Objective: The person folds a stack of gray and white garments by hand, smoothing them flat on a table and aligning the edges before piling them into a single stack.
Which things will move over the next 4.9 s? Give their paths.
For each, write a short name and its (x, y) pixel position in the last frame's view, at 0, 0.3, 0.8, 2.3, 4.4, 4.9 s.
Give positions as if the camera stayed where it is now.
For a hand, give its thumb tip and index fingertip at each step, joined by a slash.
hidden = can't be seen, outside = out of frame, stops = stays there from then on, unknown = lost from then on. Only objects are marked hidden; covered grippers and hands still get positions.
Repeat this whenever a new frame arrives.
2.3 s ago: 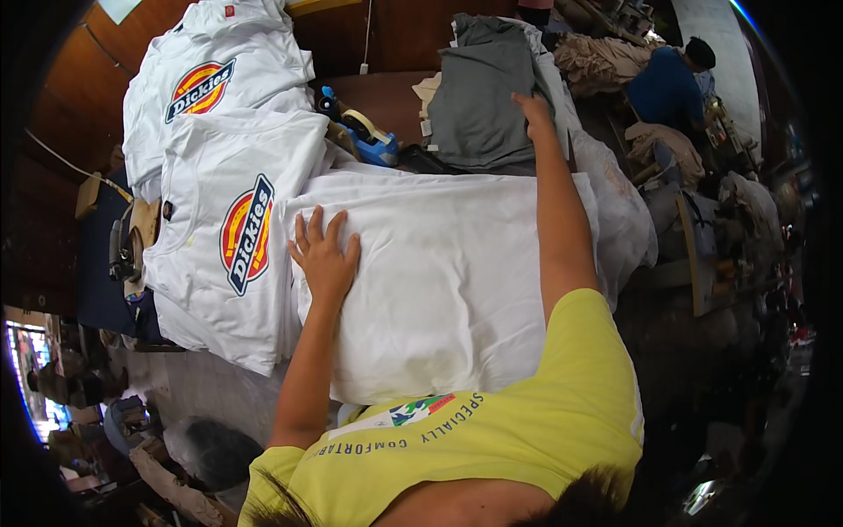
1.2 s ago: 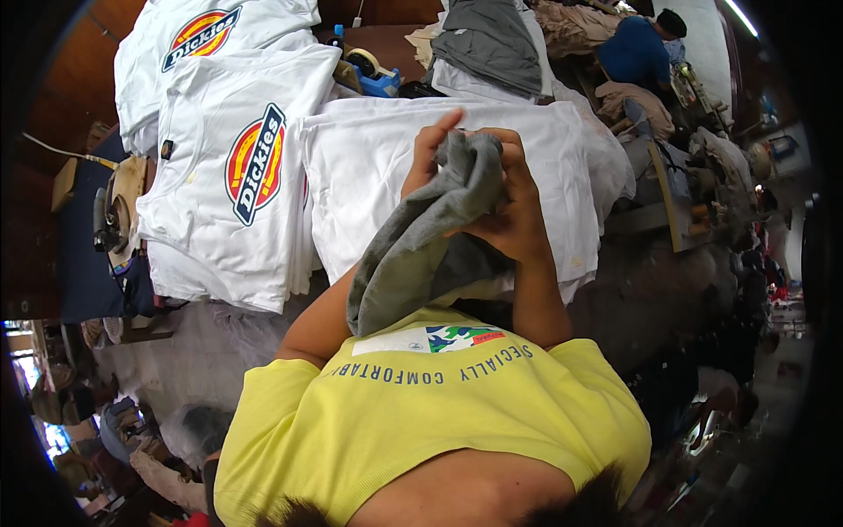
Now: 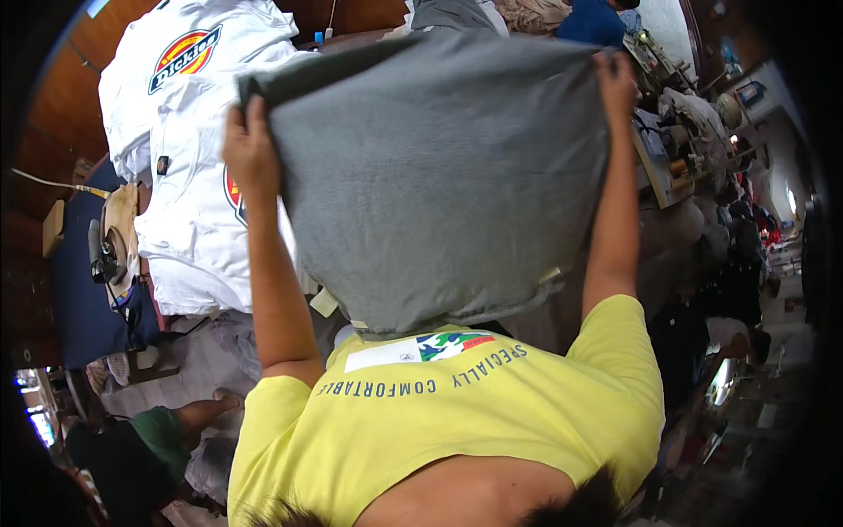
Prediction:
gray T-shirt: (435, 184) (443, 149) (366, 157) stops
gray T-shirt: (450, 13) (450, 13) (453, 13) (468, 200) (497, 281) (504, 199)
left hand: (251, 98)/(254, 104) (302, 139)/(283, 139) (376, 140)/(361, 121) (385, 132)/(388, 123) (330, 158)/(341, 161) (417, 173)/(421, 164)
right hand: (602, 58)/(616, 55) (524, 97)/(535, 94) (475, 51)/(495, 48) (519, 153)/(520, 149) (686, 312)/(686, 309) (640, 196)/(623, 173)

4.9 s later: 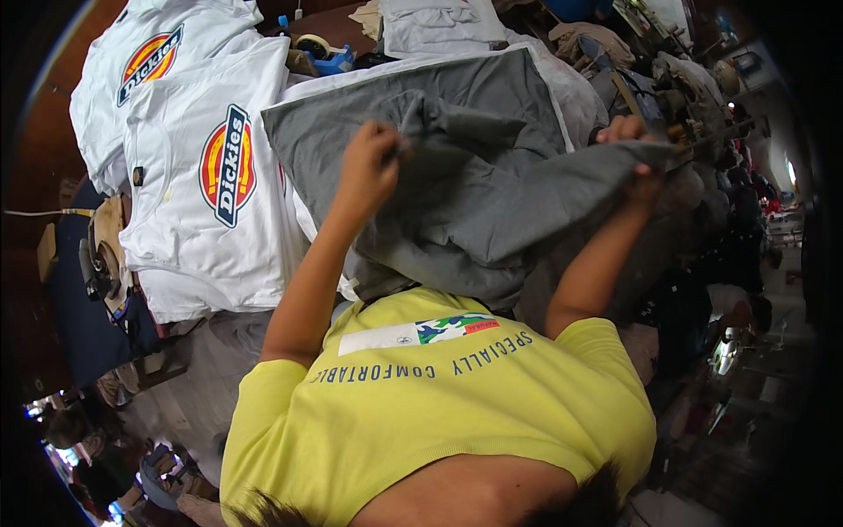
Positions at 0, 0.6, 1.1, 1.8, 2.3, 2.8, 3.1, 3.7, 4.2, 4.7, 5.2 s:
gray T-shirt: (487, 198) (456, 209) (385, 160) (419, 210) (426, 165) (426, 152) (443, 221) stops
white T-shirt with red tag: (441, 24) (441, 24) (441, 24) (441, 24) (441, 24) (441, 24) (441, 24) outside (564, 38) (477, 123) (473, 123)
left hand: (399, 154)/(403, 144) (391, 272)/(391, 261) (103, 142)/(95, 116) (201, 101)/(205, 89) (283, 121)/(260, 129) (287, 93)/(266, 97) (343, 94)/(326, 83) (361, 88)/(351, 69) (475, 97)/(471, 62) (384, 148)/(402, 139) (387, 144)/(400, 136)
right hand: (649, 176)/(629, 149) (403, 129)/(397, 106) (709, 58)/(716, 61) (610, 35)/(621, 36) (513, 56)/(532, 54) (520, 49)/(532, 54) (478, 16)/(489, 11) outside (628, 32)/(613, 10) (575, 182)/(572, 167) (499, 182)/(505, 162)

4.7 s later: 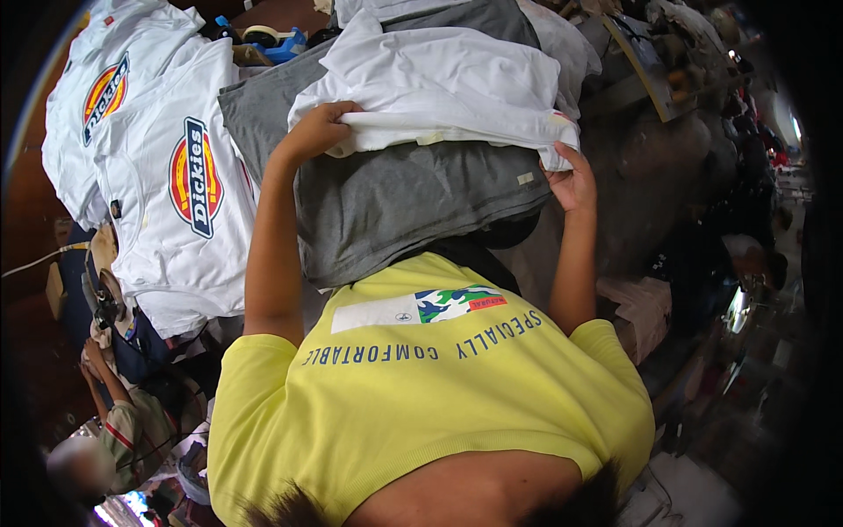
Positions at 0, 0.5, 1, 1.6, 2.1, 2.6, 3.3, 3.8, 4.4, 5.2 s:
white T-shirt with red tag: (441, 90) (435, 91) (431, 90) (443, 97) (442, 101) (436, 107) (441, 103) (413, 66) (375, 147) (395, 135)
left hand: (342, 132)/(361, 118) (346, 126)/(361, 114) (349, 127)/(361, 115) (355, 158)/(371, 126) (368, 94)/(370, 87) (363, 95)/(364, 86) (354, 83)/(369, 51) outside (146, 54)/(139, 53) (307, 232)/(287, 213)
right hand: (562, 144)/(558, 127) (470, 154)/(472, 133) (457, 121)/(462, 112) (616, 114)/(618, 107) (545, 54)/(548, 51) (526, 64)/(520, 65) (497, 68)/(493, 54) (637, 97)/(629, 69) outside (568, 131)/(569, 130)

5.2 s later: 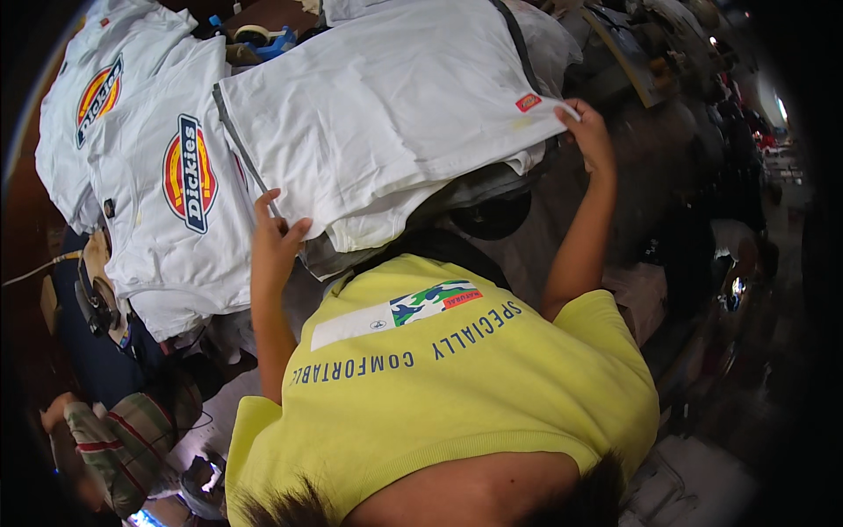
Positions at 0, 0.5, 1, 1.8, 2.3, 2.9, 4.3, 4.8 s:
white T-shirt with red tag: (389, 119) (389, 137) (390, 130) (392, 123) (382, 135) stops
white T-shirt: outside outside outside outside outside outside (42, 318) (172, 196)
left hand: (303, 218)/(283, 201) (271, 238)/(269, 224) (237, 99)/(221, 100) (244, 84)/(220, 78) (287, 79)/(266, 74) outside unknown
right hand: (554, 111)/(555, 110) (572, 115)/(577, 113) (528, 9)/(527, 8) outside (381, 3)/outside outside unknown

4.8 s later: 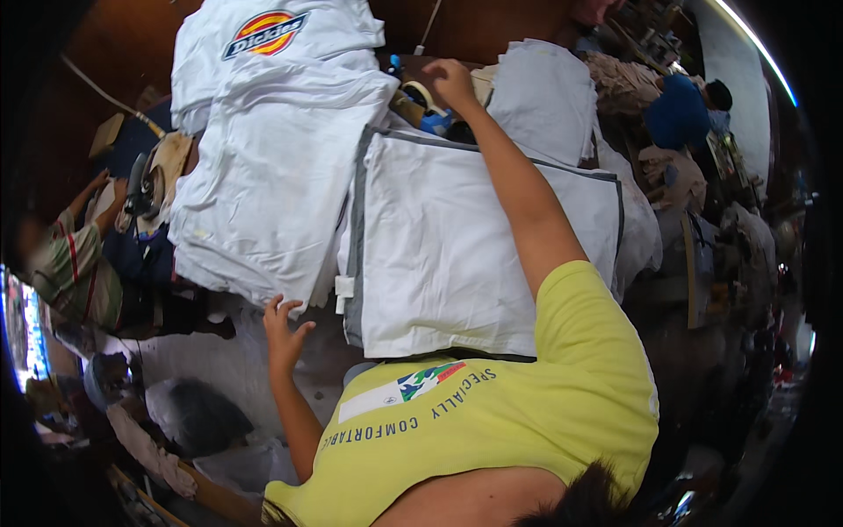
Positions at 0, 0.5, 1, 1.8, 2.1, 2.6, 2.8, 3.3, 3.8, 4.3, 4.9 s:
plain white garment: (543, 99) (543, 99) (547, 102) (547, 290) (536, 256) (441, 304) (461, 270) (486, 250) stops
white T-shirt with black label: hidden hidden hidden (549, 106) (549, 106) (549, 106) (549, 106) (549, 106) (545, 100) (646, 100) (467, 252)
left hand: (308, 325)/(296, 305) (325, 265)/(322, 251) (376, 256)/(380, 243) (540, 265)/(554, 231) (338, 49)/(355, 37) (294, 20)/(295, 11) (376, 116)/(377, 110) (397, 159)/(392, 145) (396, 162)/(390, 148) (407, 159)/(402, 143) (363, 180)/(408, 184)
right hand: (441, 81)/(429, 71) (515, 133)/(518, 116) (540, 106)/(546, 108) (594, 247)/(576, 238) (754, 341)/(756, 322) (751, 255)/(745, 243) (625, 194)/(632, 191) (547, 147)/(556, 135) (532, 109)/(538, 106) (705, 85)/(699, 75) (502, 154)/(490, 147)

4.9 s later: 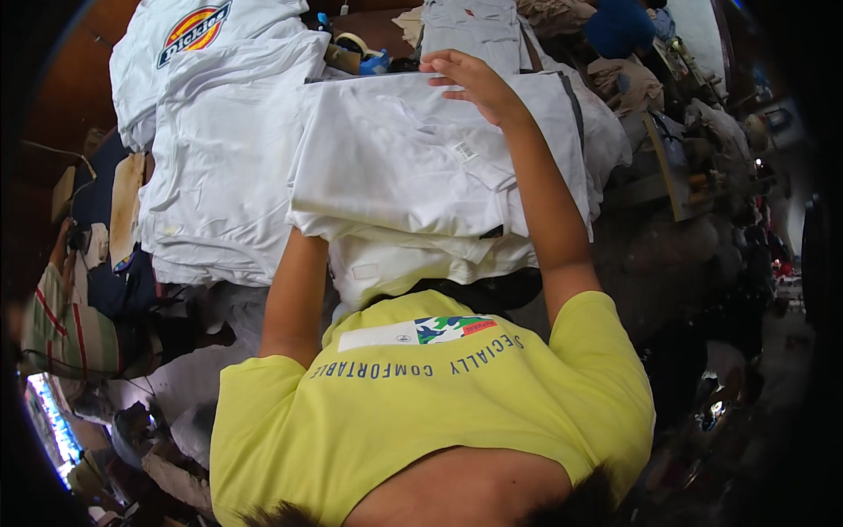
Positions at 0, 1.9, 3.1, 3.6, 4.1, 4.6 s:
white T-shirt with black label: (428, 158) (464, 158) (434, 168) (382, 274) stops
plain white garment: hidden hidden (230, 187) (203, 205) (332, 172) (294, 136)
right hand: (436, 60)/(424, 61) (708, 18)/(725, 26) (587, 203)/(585, 192) (381, 186)/(372, 129) (323, 212)/(313, 186) outside

